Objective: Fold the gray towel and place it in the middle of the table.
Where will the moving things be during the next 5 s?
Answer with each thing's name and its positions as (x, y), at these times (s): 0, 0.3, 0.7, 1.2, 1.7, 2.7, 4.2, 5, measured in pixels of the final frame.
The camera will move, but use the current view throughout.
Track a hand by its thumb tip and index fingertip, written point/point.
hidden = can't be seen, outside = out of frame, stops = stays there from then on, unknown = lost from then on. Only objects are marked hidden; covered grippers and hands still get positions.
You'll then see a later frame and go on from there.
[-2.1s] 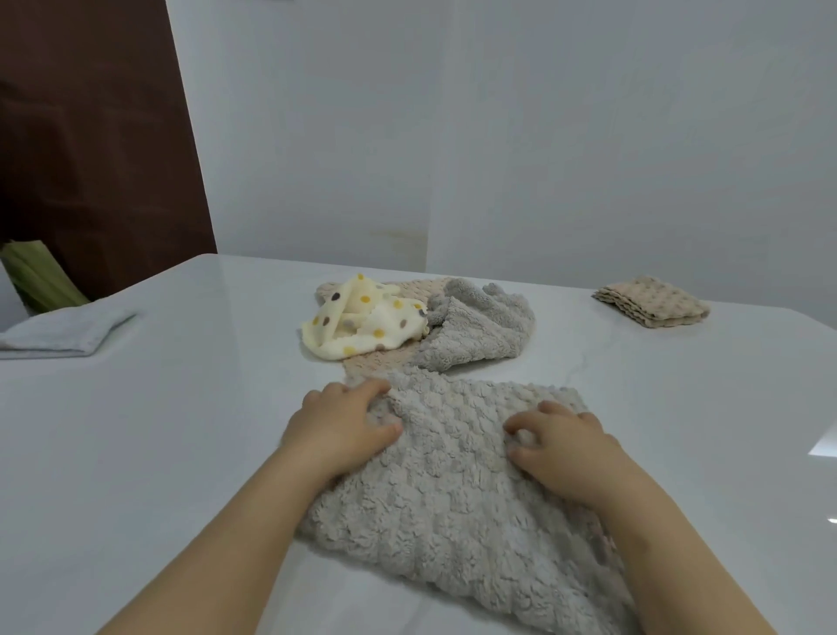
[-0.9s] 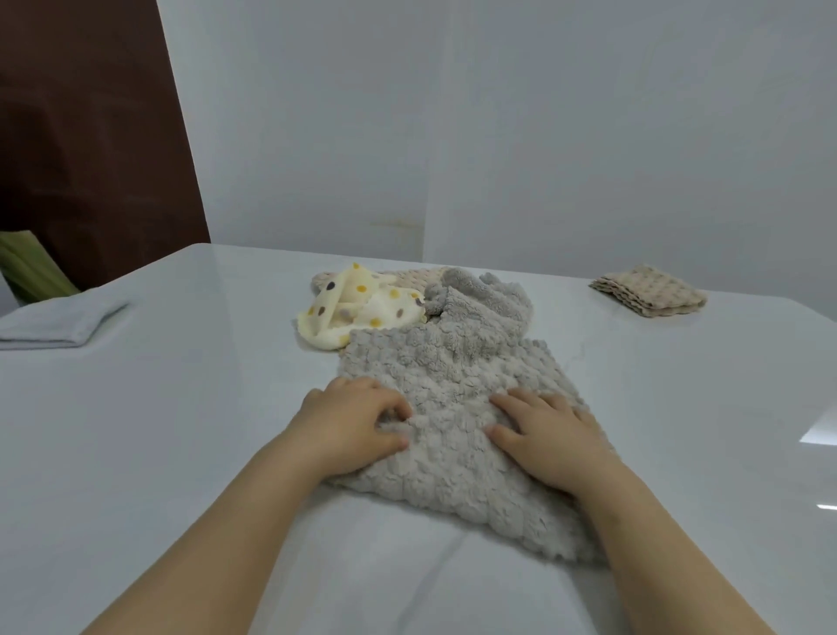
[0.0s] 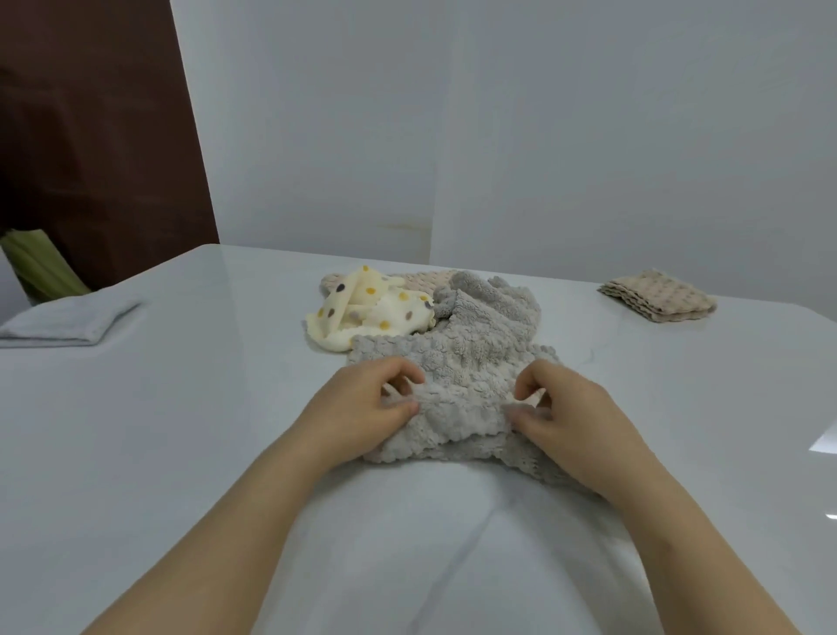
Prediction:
gray textured towel: (464, 403) (471, 401) (465, 416) (471, 445) (462, 450) (463, 456) (451, 425) (471, 431)
left hand: (420, 402)/(431, 387) (457, 411)/(451, 391) (386, 378)/(391, 380) (377, 394)/(365, 411) (358, 374)/(356, 388) (350, 382)/(344, 388) (329, 330)/(333, 330) (368, 397)/(370, 356)
right hand: (509, 403)/(515, 399) (492, 411)/(488, 394) (532, 430)/(547, 428) (549, 434)/(559, 440) (583, 447)/(598, 456) (565, 405)/(568, 415) (567, 392)/(577, 394) (573, 417)/(578, 362)

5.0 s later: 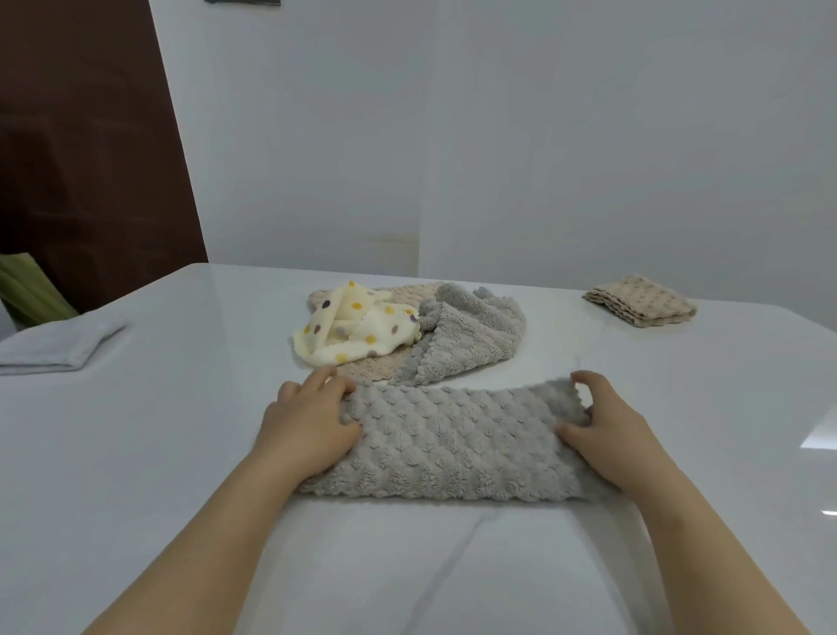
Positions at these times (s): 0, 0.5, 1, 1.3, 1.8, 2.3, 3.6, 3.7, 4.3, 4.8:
gray textured towel: (458, 443) (467, 436) (476, 435) (462, 442) (415, 451) (413, 438) (419, 433) (425, 423) (451, 361) (422, 276)
left hand: (355, 413)/(356, 372) (469, 449)/(463, 405) (486, 455)/(476, 406) (434, 452)/(427, 403) (364, 355)/(369, 351) (380, 413)/(382, 404) (411, 437)/(370, 429) (405, 427)/(377, 415) (426, 347)/(400, 326) (395, 253)/(375, 240)
right hand: (558, 425)/(562, 371) (571, 415)/(586, 414) (568, 402)/(575, 398) (563, 393)/(566, 388) (433, 390)/(418, 373) (433, 413)/(426, 415) (444, 442)/(475, 439) (447, 436)/(474, 428) (482, 351)/(499, 347) (480, 258)/(476, 261)

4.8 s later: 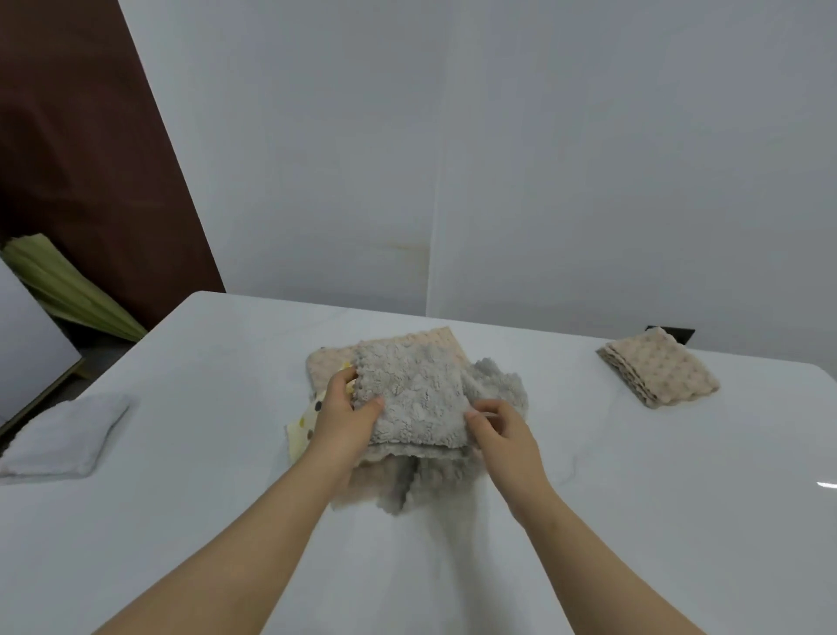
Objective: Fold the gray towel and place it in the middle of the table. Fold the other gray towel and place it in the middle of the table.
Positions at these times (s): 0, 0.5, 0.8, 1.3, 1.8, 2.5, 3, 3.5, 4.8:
gray textured towel: (412, 397) (379, 338) (373, 340) (417, 343) (474, 344) (466, 352) stops
gray textured towel: (471, 439) (465, 450) (458, 464) (443, 467) (443, 467) (441, 495) (438, 513) (467, 596) (418, 622)
beige textured towel: (399, 340) (425, 342) (414, 355) (389, 515) stops
left hand: (382, 391)/(363, 363) (356, 321)/(346, 304) (350, 325)/(339, 310) (396, 328)/(382, 312) (445, 342)/(457, 322) (423, 403)/(429, 397) (403, 484)/(409, 468) (418, 626)/(426, 596) (391, 561)/(365, 521)
right hand: (469, 407)/(466, 401) (434, 370)/(436, 355) (418, 398)/(410, 397) (460, 367)/(453, 375) (507, 353)/(511, 342) (439, 435)/(437, 420) (493, 485)/(494, 487) outside (467, 586)/(499, 595)

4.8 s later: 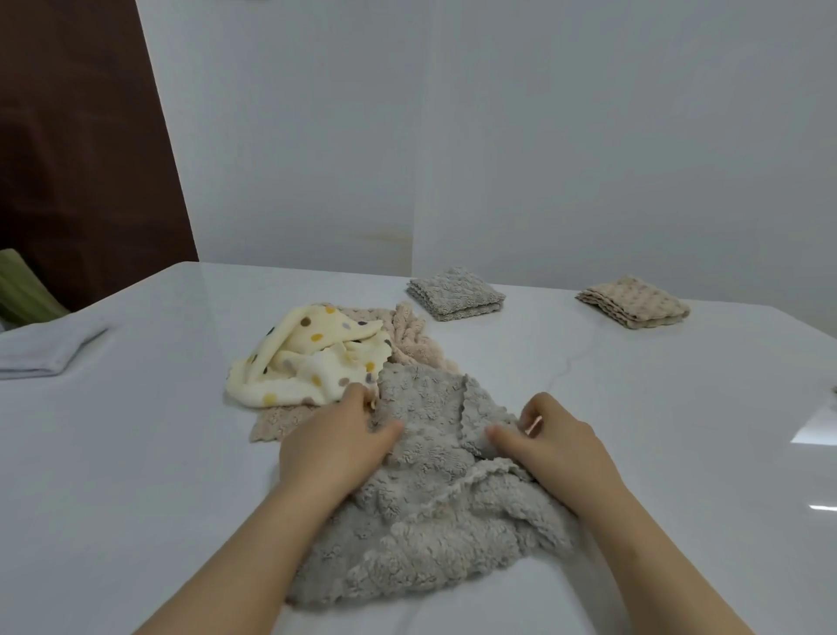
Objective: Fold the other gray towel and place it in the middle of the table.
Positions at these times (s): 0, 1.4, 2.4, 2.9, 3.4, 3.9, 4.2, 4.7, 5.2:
gray textured towel: (432, 484) (422, 444) (437, 480) (456, 487) (462, 489) (449, 493) (449, 473) (452, 510) (455, 526)
left hand: (401, 410)/(370, 388) (352, 391)/(348, 341) (427, 443)/(433, 409) (428, 446)/(432, 409) (422, 442)/(425, 434) outside/(386, 567) (303, 557)/(348, 524) (317, 522)/(328, 545) (310, 440)/(311, 456)
right hand: (484, 420)/(517, 429) (512, 399)/(538, 356) (510, 431)/(512, 433) (592, 438)/(583, 415) (539, 461)/(532, 474) outside/(559, 613) (606, 578)/(568, 556) (617, 539)/(607, 568) (601, 468)/(599, 486)

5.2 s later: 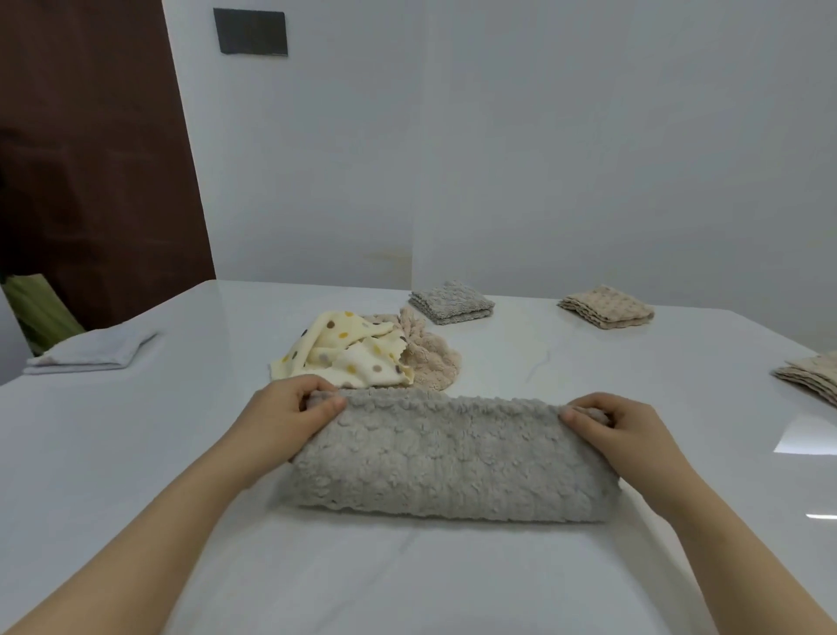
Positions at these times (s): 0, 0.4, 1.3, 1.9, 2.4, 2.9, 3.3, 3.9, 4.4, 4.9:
gray textured towel: (454, 456) (447, 438) (444, 445) (433, 411) (428, 394) (446, 437) (446, 426) (482, 427) (476, 425) (463, 425)
left hand: (346, 394)/(347, 406) (354, 374)/(352, 384) (360, 384)/(349, 384) (334, 348)/(325, 350) (312, 320)/(311, 330) (357, 398)/(362, 383) (355, 392)/(365, 381) (489, 431)/(484, 394) (475, 424)/(460, 386) (433, 433)/(432, 391)
right hand: (558, 408)/(557, 420) (526, 381)/(527, 388) (517, 405)/(523, 409) (530, 365)/(550, 375) (542, 343)/(559, 353) (529, 392)/(543, 378) (533, 396)/(548, 361) (557, 392)/(567, 391) (557, 382)/(556, 383) (550, 374)/(556, 370)

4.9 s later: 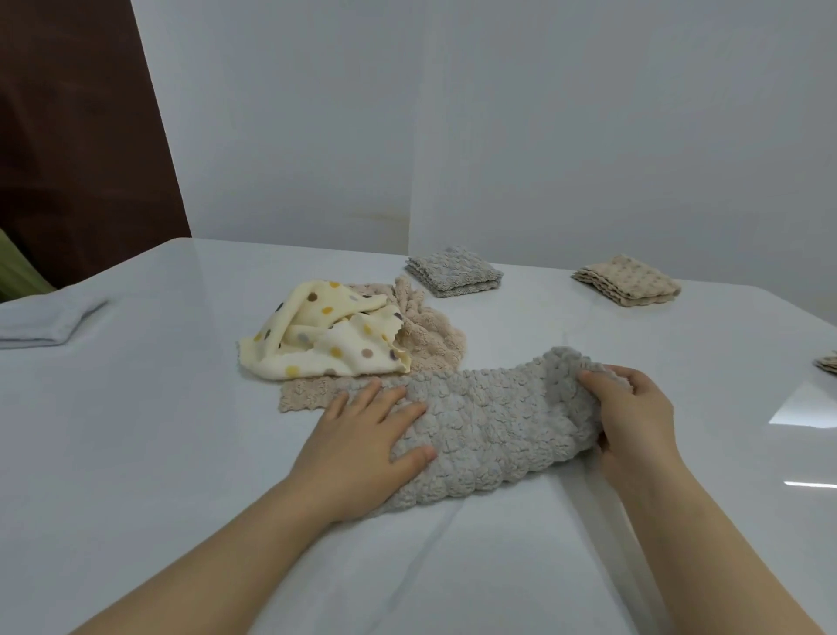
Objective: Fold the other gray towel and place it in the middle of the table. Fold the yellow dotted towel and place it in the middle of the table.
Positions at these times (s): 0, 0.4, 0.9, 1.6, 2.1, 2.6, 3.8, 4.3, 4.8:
gray textured towel: (468, 429) (421, 431) (385, 445) (403, 440) (408, 444) (409, 443) (327, 168) (278, 194) (267, 214)
left hand: (433, 449)/(431, 386) (358, 361)/(373, 352) (365, 366)/(388, 377) (398, 433)/(401, 372) (401, 438)/(378, 380) (380, 433)/(340, 446) (304, 220)/(310, 192) (264, 237)/(274, 215) (257, 246)/(260, 236)
right hand: (577, 369)/(587, 366) (469, 343)/(476, 343) (375, 399)/(384, 389) (410, 427)/(406, 374) (433, 417)/(430, 383) (459, 419)/(480, 439) (362, 216)/(367, 216) (314, 232)/(317, 231) (306, 240)/(321, 240)

